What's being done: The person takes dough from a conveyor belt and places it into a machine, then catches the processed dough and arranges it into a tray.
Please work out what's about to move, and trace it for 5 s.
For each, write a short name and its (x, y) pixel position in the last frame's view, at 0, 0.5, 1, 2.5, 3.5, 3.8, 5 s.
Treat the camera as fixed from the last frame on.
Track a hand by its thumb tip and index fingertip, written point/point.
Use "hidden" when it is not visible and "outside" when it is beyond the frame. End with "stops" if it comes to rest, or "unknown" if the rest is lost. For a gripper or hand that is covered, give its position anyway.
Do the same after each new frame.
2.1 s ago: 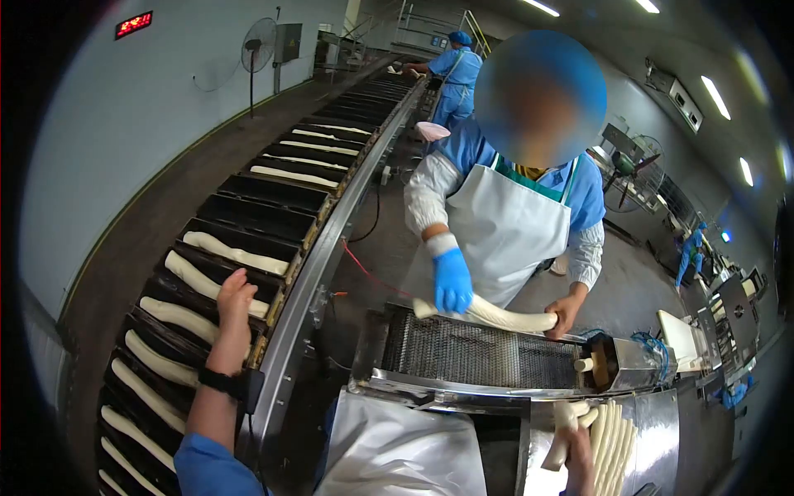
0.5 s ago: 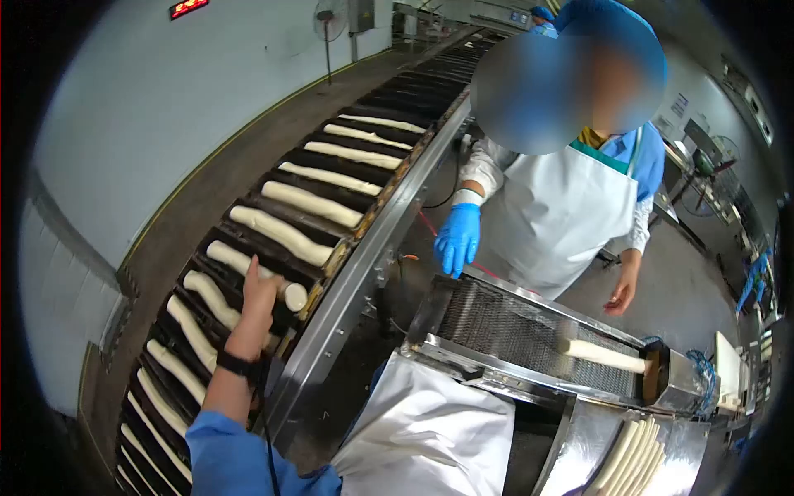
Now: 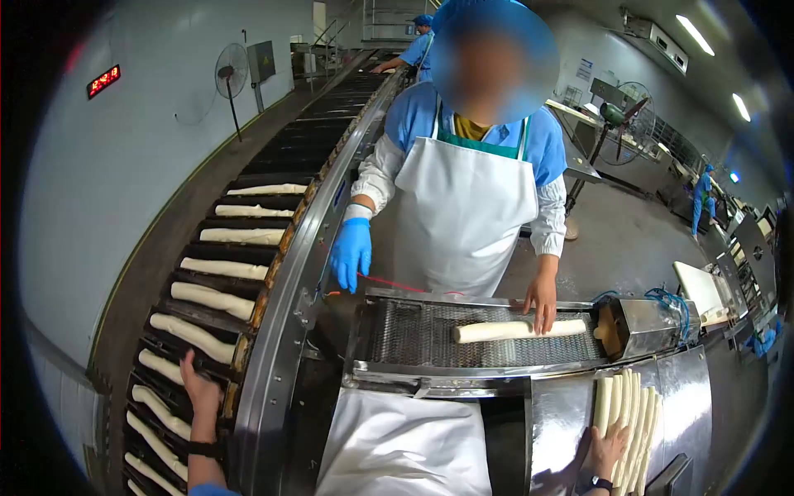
long white dough log: (166, 368) (160, 391) (160, 391) hidden hidden hidden hidden
long white dough log: (602, 409) (602, 409) (602, 409) (214, 268) (217, 278) stops
long white dough log: hidden hidden (605, 428) (572, 406) (231, 245) stops
long white dough log: hidden hidden hidden hidden (535, 311) (535, 311) (499, 306)
left hand: (212, 381)/(191, 351) (269, 355)/(276, 330) (295, 349)/(300, 330) (241, 285)/(238, 271) (248, 231)/(246, 239) (251, 227)/(237, 242) (295, 235)/(291, 231)
right hand: (593, 434)/(623, 416) (568, 477)/(608, 455) (583, 480)/(602, 477) (547, 428)/(556, 427) (384, 316)/(384, 294) (475, 338)/(486, 319) (459, 324)/(459, 307)

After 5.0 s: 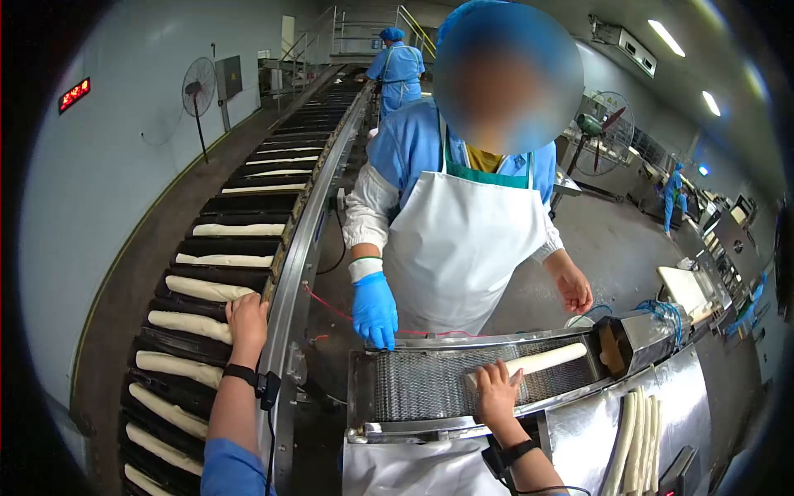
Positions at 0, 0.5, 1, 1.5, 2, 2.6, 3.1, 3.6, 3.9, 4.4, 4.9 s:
long white dough log: (528, 365) (514, 371) (460, 267) (248, 203) stops
long white dough log: hidden hidden hidden hidden hidden (595, 352) (595, 352) (577, 353) (582, 353) (603, 412) (617, 432)
right hand: (484, 388)/(481, 369) (467, 399)/(475, 384) (475, 202)/(472, 199) (362, 249)/(378, 205) (521, 402)/(520, 384) (559, 392)/(577, 380) (566, 387)/(584, 365) (553, 375)/(552, 356) (545, 374)/(543, 362) (598, 471)/(602, 463) (618, 456)/(644, 440)

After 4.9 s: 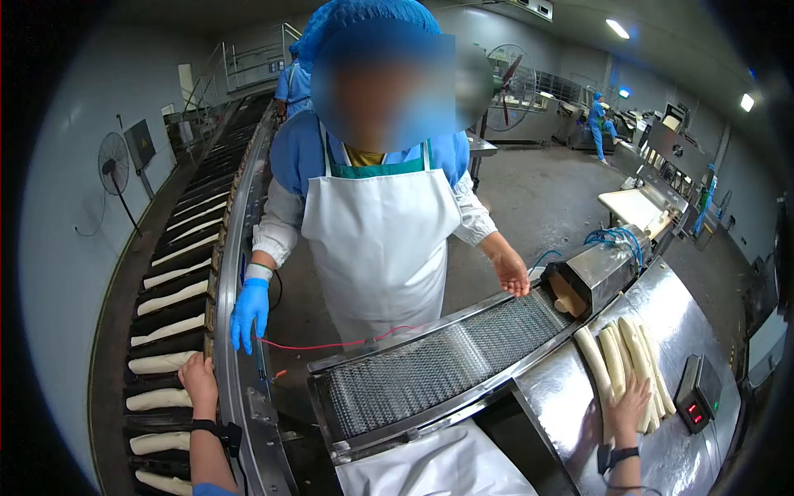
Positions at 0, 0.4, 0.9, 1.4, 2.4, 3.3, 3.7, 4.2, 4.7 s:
left hand: (207, 361)/(200, 355) (206, 361)/(200, 354) (205, 362)/(198, 355) (206, 382)/(197, 374) (222, 474)/(210, 462) (274, 478)/(265, 463) stops
right hand: (613, 399)/(636, 375) (619, 382)/(646, 360) (624, 393)/(631, 373) (584, 353)/(612, 333) (595, 384)/(619, 349) (623, 439)/(645, 428) (601, 435)/(634, 414) (602, 415)/(626, 389) (592, 441)/(616, 415)

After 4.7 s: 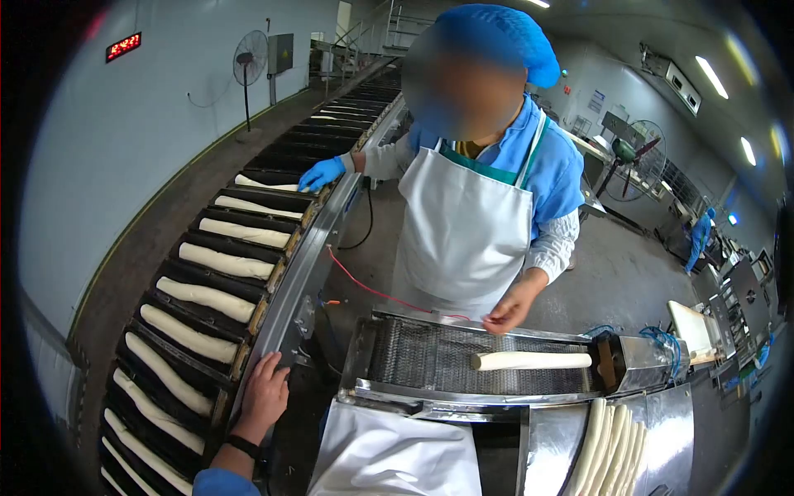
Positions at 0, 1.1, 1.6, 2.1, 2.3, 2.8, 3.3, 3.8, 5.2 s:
long white dough log: (587, 446) (585, 442) (578, 445) (460, 270) (284, 214) (246, 254) (246, 254) (246, 254) (199, 350)
long white dough log: hidden (601, 446) (592, 443) (470, 286) (301, 224) (208, 279) (188, 307) (171, 344) (147, 354)
long white dough log: hidden (568, 365) (568, 365) (568, 365) (568, 365) (505, 344) (473, 338) (409, 227) (219, 269)
left hand: (284, 384)/(286, 371) (285, 366)/(286, 351) (284, 378)/(288, 361) (280, 384)/(283, 370) (282, 373)/(284, 359) (280, 358)/(283, 345) (253, 332)/(256, 319) (206, 344)/(182, 330) (194, 343)/(195, 340)
right hand: outside/(584, 493) (553, 485)/(578, 481) (554, 466)/(561, 457) (511, 296)/(495, 257) (341, 185)/(338, 167) (446, 354)/(454, 329) (427, 353)/(430, 335) (408, 206)/(411, 203) (467, 348)/(465, 339)

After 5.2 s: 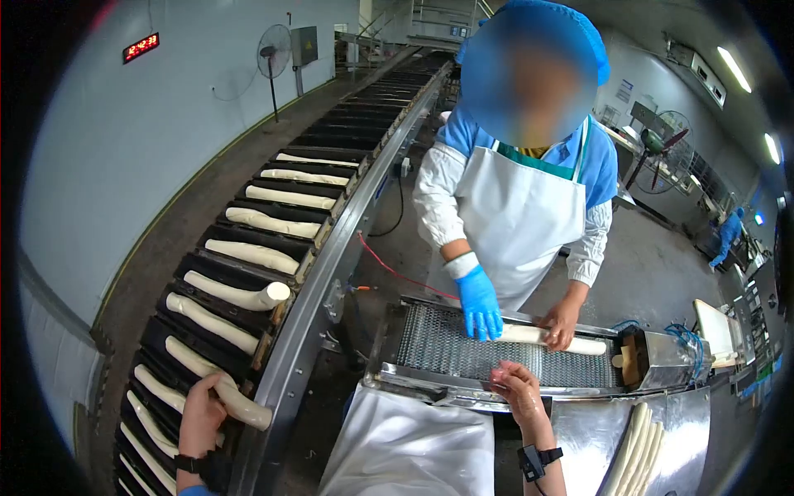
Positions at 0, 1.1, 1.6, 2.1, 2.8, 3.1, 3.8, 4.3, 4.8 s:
long white dough log: (221, 382) (188, 359) (188, 359) (188, 359) (188, 359) (188, 359) hidden hidden hidden
long white dough log: (236, 294) (230, 289) (222, 279) (237, 283) stops
long white dough log: hidden (590, 356) (581, 351) (572, 350) (614, 433) (620, 425) (611, 426) (609, 430) (616, 429)
left hand: (215, 375)/(216, 370) (267, 270)/(248, 262) (298, 297)/(281, 270) (326, 323)/(335, 305) (337, 319)/(340, 301) (335, 319)/(338, 301) stops
right hand: (504, 375)/(502, 364) (524, 386)/(528, 377) (543, 370)/(552, 342) (535, 367)/(540, 353) (599, 477)/(623, 472) (611, 445)/(637, 444) (593, 453)/(620, 450) (602, 445)/(623, 447) (591, 413)/(606, 397)

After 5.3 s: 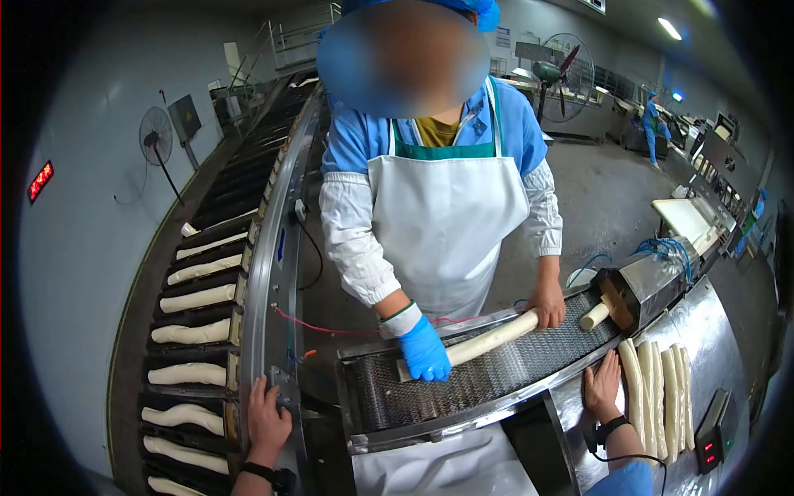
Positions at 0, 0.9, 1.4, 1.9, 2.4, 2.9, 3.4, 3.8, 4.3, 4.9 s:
long white dough log: (594, 316) (594, 316) (543, 341) (591, 372) (628, 386) (612, 385) stops
long white dough log: hidden hidden hidden hidden (582, 321) (582, 321) (582, 321) (525, 318) (513, 313) (595, 387)
right hand: (589, 370)/(612, 351) (594, 360)/(605, 343) (521, 357)/(519, 343) (628, 402)/(636, 389) (629, 426)/(662, 404) (624, 407)/(660, 381) (611, 412)/(648, 382) (519, 355)/(516, 324) (483, 350)/(484, 329) (599, 458)/(623, 447)

